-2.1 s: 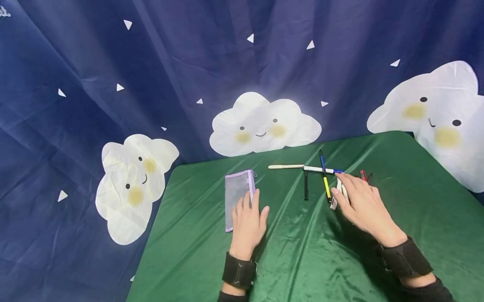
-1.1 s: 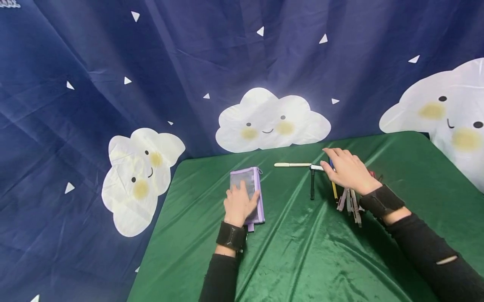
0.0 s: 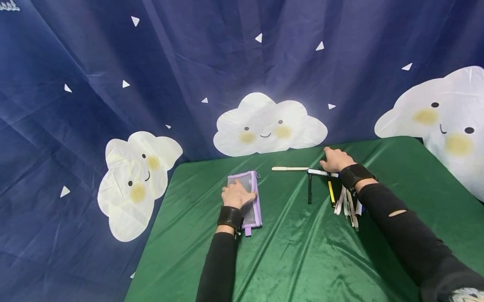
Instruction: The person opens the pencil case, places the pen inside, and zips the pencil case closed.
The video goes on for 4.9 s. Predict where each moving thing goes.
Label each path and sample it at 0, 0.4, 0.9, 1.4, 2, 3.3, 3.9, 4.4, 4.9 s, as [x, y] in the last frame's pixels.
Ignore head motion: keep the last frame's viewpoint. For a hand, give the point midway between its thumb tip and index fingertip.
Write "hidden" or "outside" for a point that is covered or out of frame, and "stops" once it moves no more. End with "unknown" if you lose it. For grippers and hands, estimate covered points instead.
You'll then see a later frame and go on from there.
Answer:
blue ballpoint pen: hidden hidden [328, 155] [325, 140] [309, 149] [263, 173] [253, 184] [252, 182] hidden
right hand: [324, 156] [332, 164] [332, 157] [328, 138] [311, 138] [263, 162] [254, 175] [250, 182] [245, 182]

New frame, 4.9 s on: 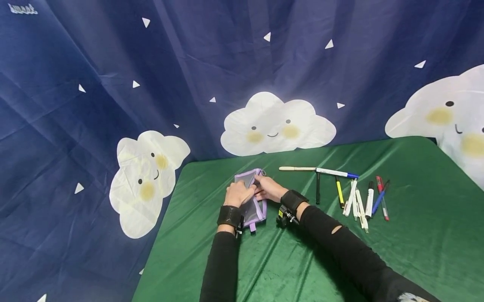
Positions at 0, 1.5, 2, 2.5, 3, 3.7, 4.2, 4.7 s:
right hand: [253, 182] [251, 184] [246, 184] [243, 182] [245, 182] [247, 184] [255, 178] [279, 164]

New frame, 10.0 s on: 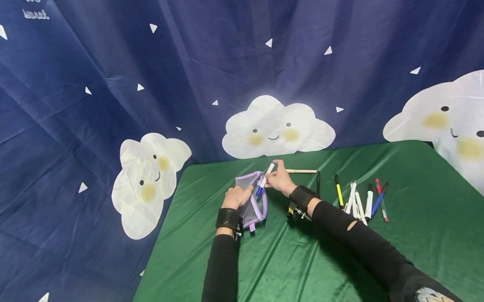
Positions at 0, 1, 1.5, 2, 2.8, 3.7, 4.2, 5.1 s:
white marker with blue cap: [265, 180] [258, 187] [254, 192] hidden hidden hidden hidden hidden
right hand: [269, 168] [257, 184] [255, 195] [252, 194] [250, 210] [248, 213] [253, 211] [257, 190]

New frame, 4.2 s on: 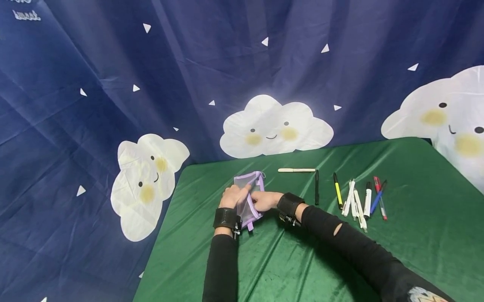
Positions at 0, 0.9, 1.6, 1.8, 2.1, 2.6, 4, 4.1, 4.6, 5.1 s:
right hand: [252, 211] [256, 190] [260, 172] [264, 168] [272, 163] [290, 152] [313, 163] [314, 165] [316, 173] [318, 173]

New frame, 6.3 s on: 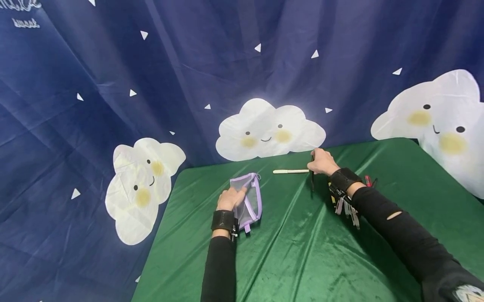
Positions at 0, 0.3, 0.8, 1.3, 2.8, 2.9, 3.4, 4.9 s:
black pen: [312, 174] [310, 168] [301, 161] [293, 158] [270, 168] [270, 169] [263, 177] [251, 190]
right hand: [313, 159] [310, 154] [304, 146] [296, 143] [273, 155] [272, 156] [263, 162] [254, 184]

